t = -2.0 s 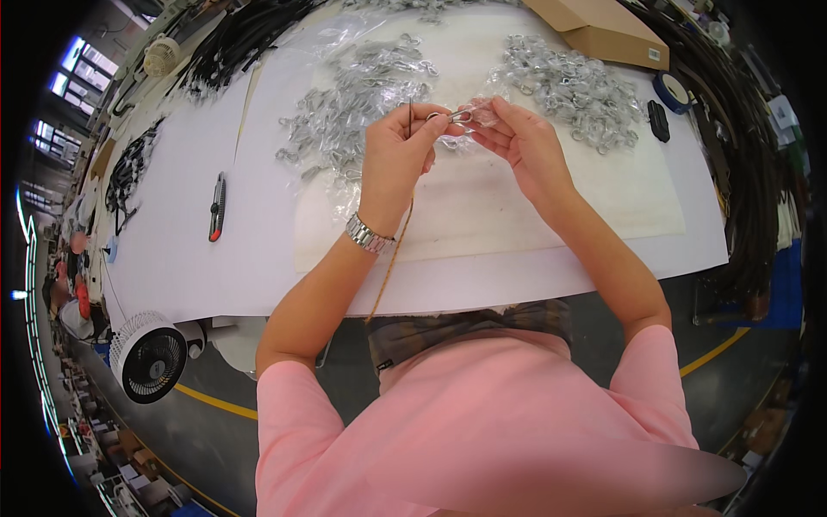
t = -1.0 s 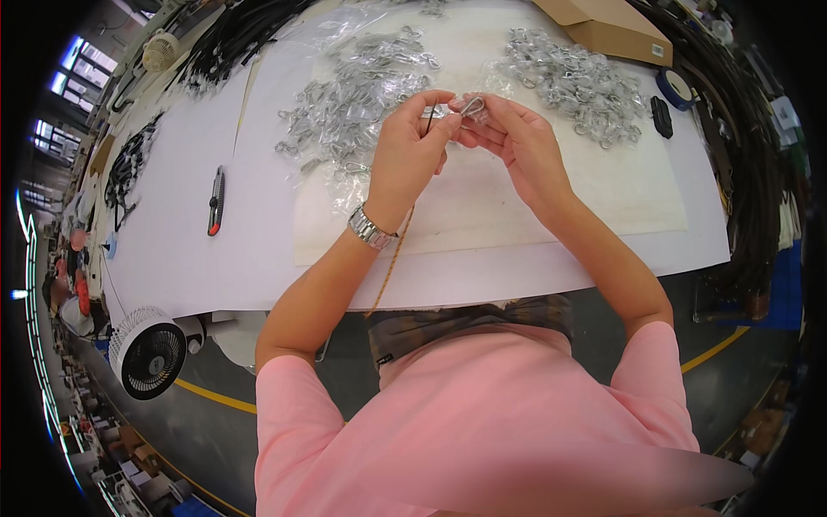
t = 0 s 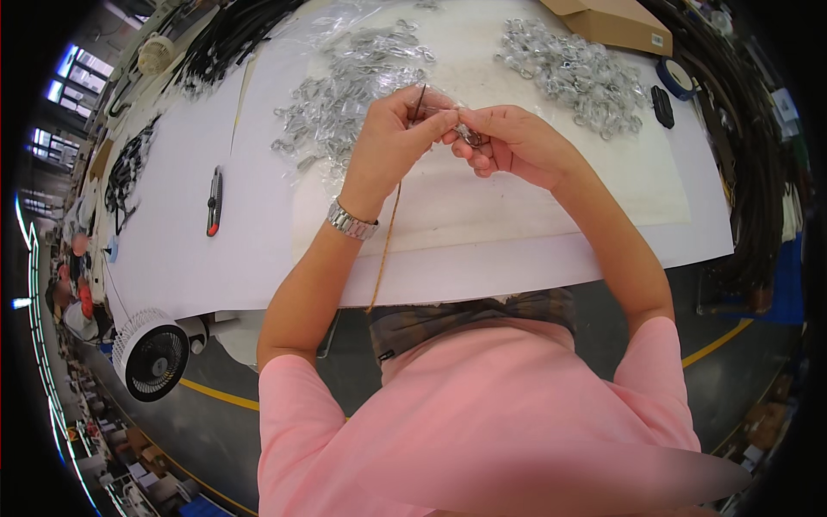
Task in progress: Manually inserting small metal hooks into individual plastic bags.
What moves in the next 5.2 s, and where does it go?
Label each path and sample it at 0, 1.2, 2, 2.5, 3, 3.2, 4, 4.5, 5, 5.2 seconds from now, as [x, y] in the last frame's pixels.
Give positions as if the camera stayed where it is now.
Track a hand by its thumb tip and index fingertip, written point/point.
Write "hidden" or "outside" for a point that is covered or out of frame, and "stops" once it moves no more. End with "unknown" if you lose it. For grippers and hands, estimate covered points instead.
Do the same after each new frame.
awl with yellow handle and cord: [412, 124] [426, 122] [427, 119] [398, 107] [406, 122] [404, 118] [407, 121] [416, 128] [399, 120] [430, 126]
metal snap hook: [470, 134] [454, 116] [456, 105] hidden hidden hidden hidden hidden hidden hidden
small clear plastic bag: [459, 125] [444, 119] [453, 105] hidden hidden hidden hidden hidden hidden hidden
metal snap hook: hidden hidden hidden [455, 115] [458, 111] [452, 124] [453, 133] [474, 135] [473, 121] [468, 109]
small clear plastic bag: hidden hidden hidden [463, 115] [468, 120] [464, 132] [465, 145] [480, 141] [475, 126] [468, 114]
left hand: [454, 111]/[454, 110] [444, 112]/[456, 103] [446, 107]/[462, 101] [420, 91]/[435, 97] [435, 98]/[439, 100] [441, 106]/[438, 113] [442, 109]/[441, 111] [449, 115]/[440, 130] [425, 94]/[434, 98] [473, 114]/[465, 105]
right hand: [464, 112]/[454, 136] [463, 119]/[453, 125] [467, 107]/[453, 116] [480, 114]/[478, 103] [466, 106]/[462, 115] [461, 117]/[455, 131] [454, 135]/[456, 147] [464, 114]/[457, 134] [471, 97]/[455, 112] [478, 86]/[457, 100]

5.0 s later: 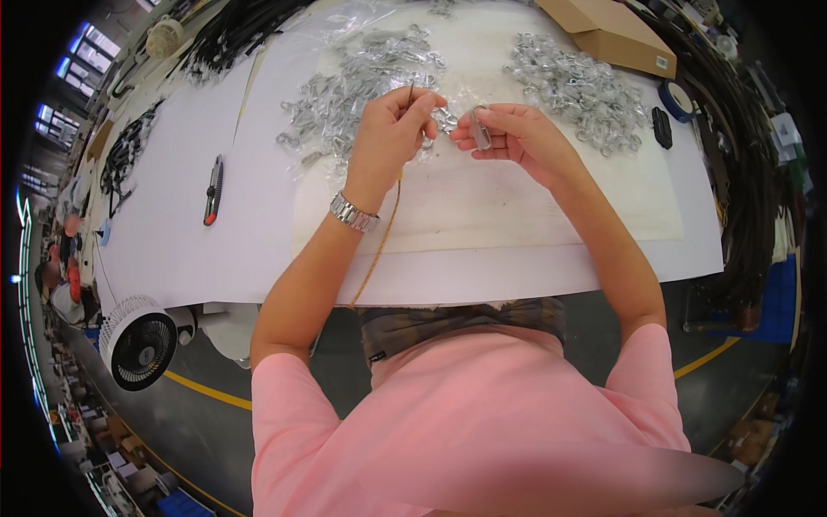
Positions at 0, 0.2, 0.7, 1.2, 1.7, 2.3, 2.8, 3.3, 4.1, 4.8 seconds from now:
awl with yellow handle and cord: [407, 123] [438, 131] [438, 164] [417, 142] [412, 139] [412, 139] [414, 140] [416, 133] [412, 142] [389, 160]
metal snap hook: [479, 129] [475, 117] [476, 133] [452, 107] [452, 112] [454, 113] [454, 104] [458, 105] [463, 140] [448, 128]
small clear plastic bag: [481, 134] [475, 122] [473, 115] [487, 104] [483, 107] [485, 106] [480, 105] [470, 107] [460, 119] [440, 116]
left hand: [436, 99]/[443, 103] [481, 122]/[473, 113] [478, 136]/[481, 147] [455, 112]/[459, 118] [445, 105]/[455, 105] [449, 108]/[457, 108] [447, 102]/[455, 101] [447, 105]/[444, 91] [451, 109]/[461, 118] [421, 102]/[437, 97]
right hand: [480, 105]/[462, 119] [487, 95]/[465, 107] [498, 88]/[471, 96] [506, 86]/[485, 100] [502, 89]/[481, 97] [509, 84]/[481, 93] [499, 93]/[478, 85] [495, 99]/[472, 90] [469, 126]/[445, 112] [466, 133]/[456, 144]

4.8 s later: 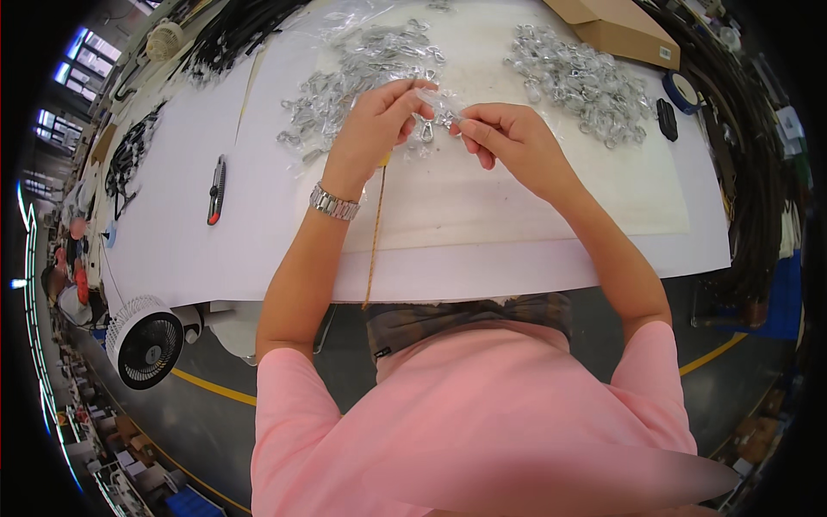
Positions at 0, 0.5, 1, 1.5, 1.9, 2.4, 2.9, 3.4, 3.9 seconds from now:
awl with yellow handle and cord: [389, 153] [425, 132] [405, 100] [399, 98] [412, 108] [425, 114] [420, 115] [440, 122] [443, 123]
metal snap hook: [447, 119] [463, 111] hidden hidden hidden hidden hidden hidden hidden
small clear plastic bag: [439, 107] [460, 110] hidden hidden hidden hidden hidden hidden hidden
metal snap hook: hidden hidden hidden [456, 114] [460, 115] [468, 129] [475, 125] [477, 146] [469, 103]
small clear plastic bag: hidden hidden hidden [464, 118] [477, 125] [481, 143] [486, 145] [485, 160] [469, 116]
left hand: [420, 93]/[436, 88] [454, 117]/[468, 111] [425, 85]/[439, 91] [424, 83]/[430, 90] [449, 102]/[438, 120] [460, 104]/[444, 137] [454, 103]/[447, 118] [464, 117]/[456, 122] [481, 114]/[480, 115]
right hand: [465, 124]/[456, 135] [471, 116]/[467, 133] [532, 73]/[516, 79] [476, 120]/[479, 116] [478, 106]/[470, 109] [470, 128]/[470, 142] [474, 129]/[478, 146] [469, 138]/[467, 156] [482, 85]/[454, 93]

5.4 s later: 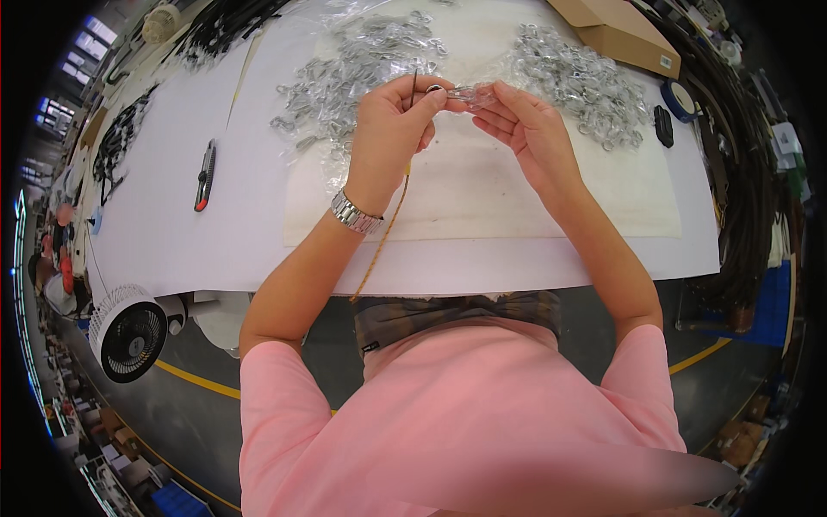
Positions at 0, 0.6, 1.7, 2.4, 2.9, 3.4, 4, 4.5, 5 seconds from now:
awl with yellow handle and cord: [411, 123] [417, 118] [426, 118] [431, 122] [421, 112] [405, 80] [415, 94] [409, 130] [426, 147]
metal snap hook: [451, 94] [466, 99] [470, 122] [463, 118] [490, 88] hidden hidden hidden hidden
small clear plastic bag: [481, 96] [478, 94] [453, 112] [457, 115] [489, 84] hidden hidden hidden hidden
metal snap hook: hidden hidden hidden hidden hidden [462, 96] [462, 91] [458, 105] [472, 121]
small clear plastic bag: hidden hidden hidden hidden hidden [474, 102] [474, 102] [474, 94] [510, 93]
left hand: [446, 90]/[453, 90] [463, 98]/[458, 114] [459, 108]/[461, 110] [450, 112]/[471, 107] [452, 105]/[461, 103] [420, 63]/[439, 73] [455, 91]/[446, 107] [447, 92]/[447, 111] [470, 125]/[477, 135]
right hand: [505, 81]/[480, 89] [498, 91]/[476, 93] [459, 124]/[455, 126] [470, 114]/[469, 137] [500, 82]/[486, 100] [466, 103]/[474, 95] [476, 84]/[472, 94] [487, 79]/[483, 92] [505, 68]/[498, 80]

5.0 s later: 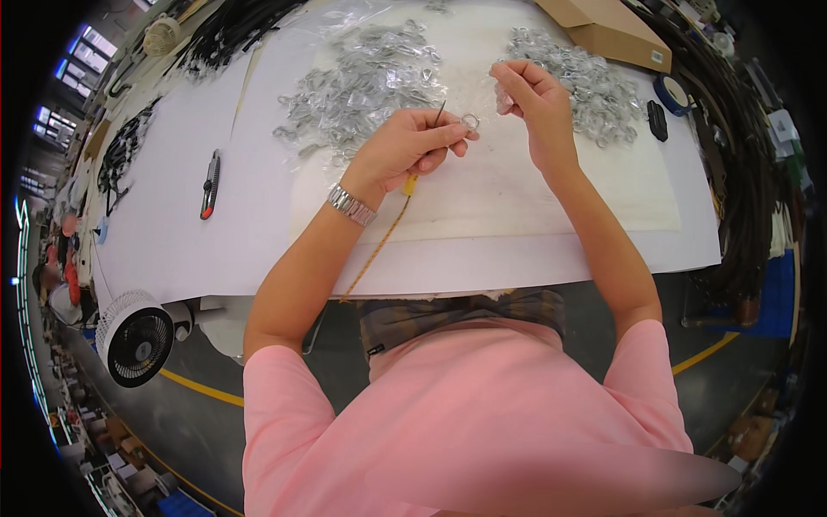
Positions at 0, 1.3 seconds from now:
awl with yellow handle and cord: [424, 153] [405, 133]
metal snap hook: [468, 125] [451, 112]
small clear plastic bag: [503, 96] [473, 107]
left hand: [466, 129]/[473, 139] [439, 98]/[448, 103]
right hand: [496, 71]/[491, 84] [489, 91]/[468, 103]

